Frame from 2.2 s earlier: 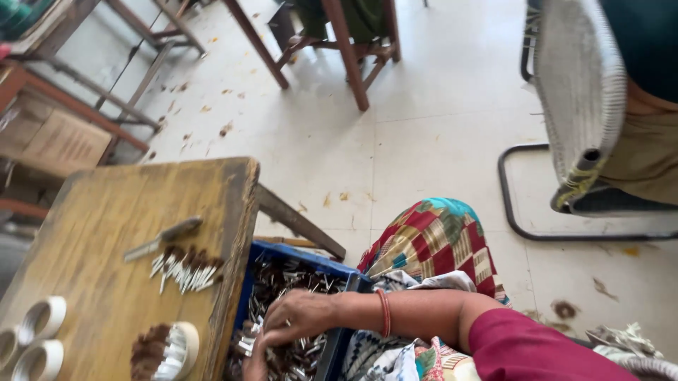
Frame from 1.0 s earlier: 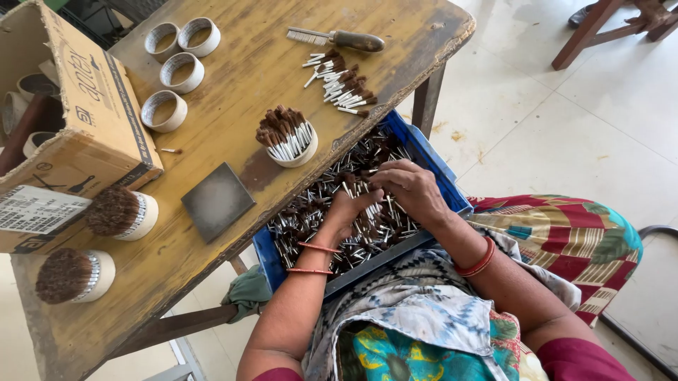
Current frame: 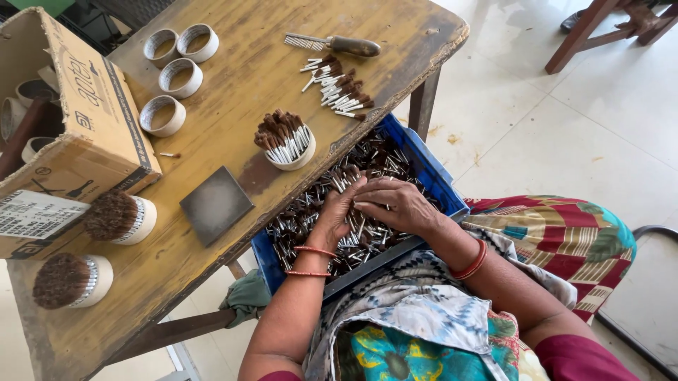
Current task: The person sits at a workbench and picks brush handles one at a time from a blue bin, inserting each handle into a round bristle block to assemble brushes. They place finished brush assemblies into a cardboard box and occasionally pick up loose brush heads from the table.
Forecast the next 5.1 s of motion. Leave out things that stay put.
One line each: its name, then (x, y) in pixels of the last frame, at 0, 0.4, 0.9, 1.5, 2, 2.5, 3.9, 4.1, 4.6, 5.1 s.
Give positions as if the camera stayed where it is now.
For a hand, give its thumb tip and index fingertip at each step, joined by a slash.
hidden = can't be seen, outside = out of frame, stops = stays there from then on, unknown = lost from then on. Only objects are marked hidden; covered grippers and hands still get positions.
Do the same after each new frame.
bundle of brown-bristled brush heads: (347, 181) (364, 179) (354, 201) (357, 207) (354, 187) (351, 183) (354, 187) (348, 179) (356, 187) (349, 183)
left hand: (361, 181)/(367, 177) (375, 193)/(372, 184) (350, 175)/(354, 177) (349, 177)/(367, 181) (373, 200)/(365, 182) (363, 183)/(364, 177) (369, 189)/(366, 180) (358, 176)/(363, 171) (375, 196)/(372, 183) (353, 174)/(356, 173)
right hand: (366, 204)/(360, 192) (376, 204)/(362, 195) (383, 201)/(365, 194) (372, 217)/(364, 202) (364, 206)/(355, 195) (365, 203)/(360, 187) (378, 190)/(370, 180) (364, 206)/(357, 186) (372, 192)/(366, 176) (379, 199)/(355, 191)

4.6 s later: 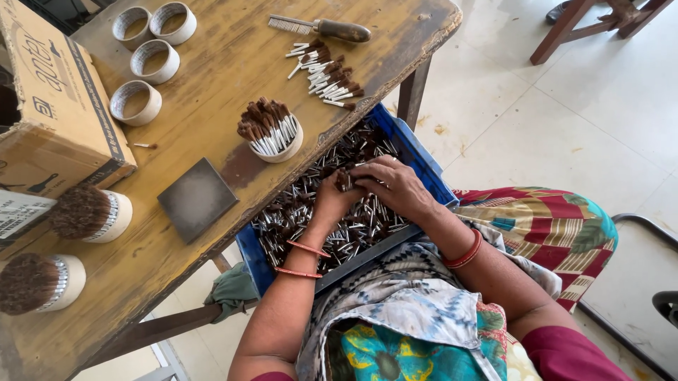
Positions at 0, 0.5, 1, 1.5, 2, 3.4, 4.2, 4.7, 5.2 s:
left hand: (364, 190)/(361, 177) (342, 168)/(345, 167) (341, 164)/(356, 167) (365, 191)/(362, 172) (351, 171)/(358, 167) (369, 198)/(370, 183) (370, 189)/(367, 177) (357, 176)/(358, 164) (363, 182)/(355, 171)
right hand: (362, 187)/(355, 170) (369, 194)/(344, 186) (366, 197)/(355, 185) (352, 209)/(344, 174) (365, 186)/(357, 175) (354, 217)/(341, 173) (363, 198)/(353, 178) (372, 184)/(364, 171) (361, 189)/(354, 174)

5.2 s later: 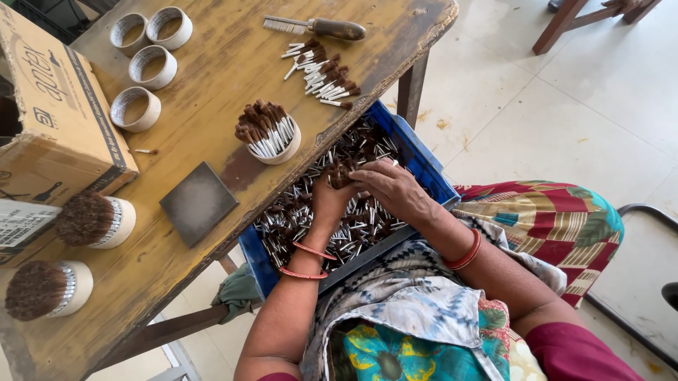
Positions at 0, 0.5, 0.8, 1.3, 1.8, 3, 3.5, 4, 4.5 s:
bundle of brown-bristled brush heads: (341, 176) (342, 178) (345, 175) (351, 180) (355, 204) (340, 187) (342, 185) (353, 193) (356, 178)
left hand: (363, 183)/(355, 172) (355, 174)/(356, 168) (365, 183)/(357, 172) (363, 184)/(361, 169) (364, 190)/(362, 174) (342, 169)/(347, 170) (352, 179)/(352, 172) (373, 203)/(372, 182) (367, 198)/(355, 164)
right hand: (361, 190)/(354, 176) (360, 195)/(357, 179) (363, 192)/(358, 180) (359, 192)/(354, 174) (350, 223)/(339, 165) (363, 214)/(340, 209) (349, 225)/(338, 188) (357, 222)/(340, 176) (361, 199)/(351, 191)

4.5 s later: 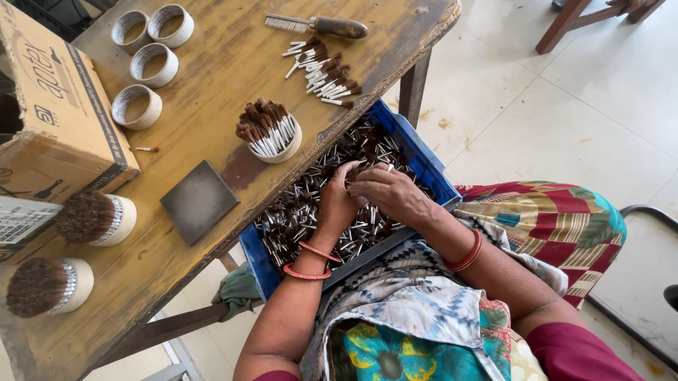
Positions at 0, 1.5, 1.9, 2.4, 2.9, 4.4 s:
bundle of brown-bristled brush heads: (357, 176) (357, 176) (347, 176) (353, 178) (348, 176) (374, 188)
left hand: (368, 196)/(356, 162) (362, 185)/(361, 173) (363, 180)/(363, 171) (360, 184)/(359, 169) (356, 175)/(355, 167) (382, 198)/(363, 151)
right hand: (362, 197)/(352, 190) (363, 205)/(351, 195) (361, 201)/(353, 194) (356, 194)/(353, 177) (365, 184)/(364, 174) (368, 175)/(367, 170)

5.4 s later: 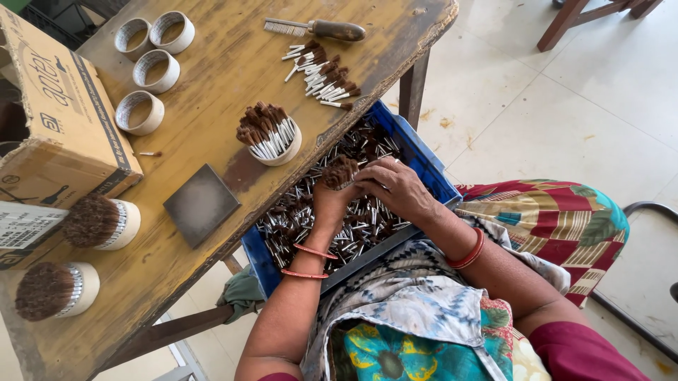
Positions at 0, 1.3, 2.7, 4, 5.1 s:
bundle of brown-bristled brush heads: (341, 174) (289, 151) hidden hidden hidden
bundle of brown-bristled brush heads: hidden hidden hidden (342, 194) (358, 197)
left hand: (365, 182)/(357, 167) (287, 186)/(218, 134) (329, 248)/(361, 198) (338, 179)/(357, 184) (378, 211)/(363, 191)
right hand: (362, 187)/(358, 177) (270, 147)/(275, 140) (416, 137)/(412, 121) (352, 210)/(344, 193) (362, 198)/(353, 189)

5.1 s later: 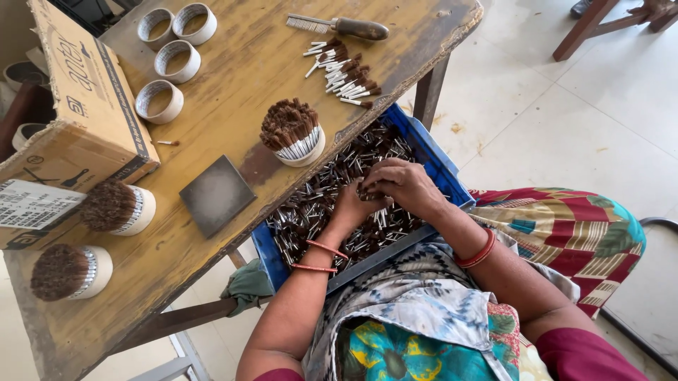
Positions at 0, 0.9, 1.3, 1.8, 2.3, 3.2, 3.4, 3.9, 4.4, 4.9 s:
bundle of brown-bristled brush heads: (370, 189) (366, 179) (365, 184) (361, 191) (352, 172) (353, 180) (361, 190) (356, 179) (351, 178) (355, 174)
left hand: (389, 204)/(373, 185) (385, 188)/(382, 180) (375, 189)/(380, 181) (373, 194)/(371, 181) (354, 168)/(369, 166) (364, 178)/(367, 170) (381, 199)/(381, 178) (373, 187)/(373, 178) (348, 167)/(353, 168) (353, 167)/(366, 169)
right hand: (375, 190)/(366, 180) (383, 173)/(376, 164) (364, 218)/(351, 160) (368, 198)/(355, 187) (367, 202)/(357, 190) (358, 221)/(348, 171) (360, 224)/(346, 170) (375, 194)/(364, 185) (375, 199)/(349, 193) (365, 211)/(359, 193)

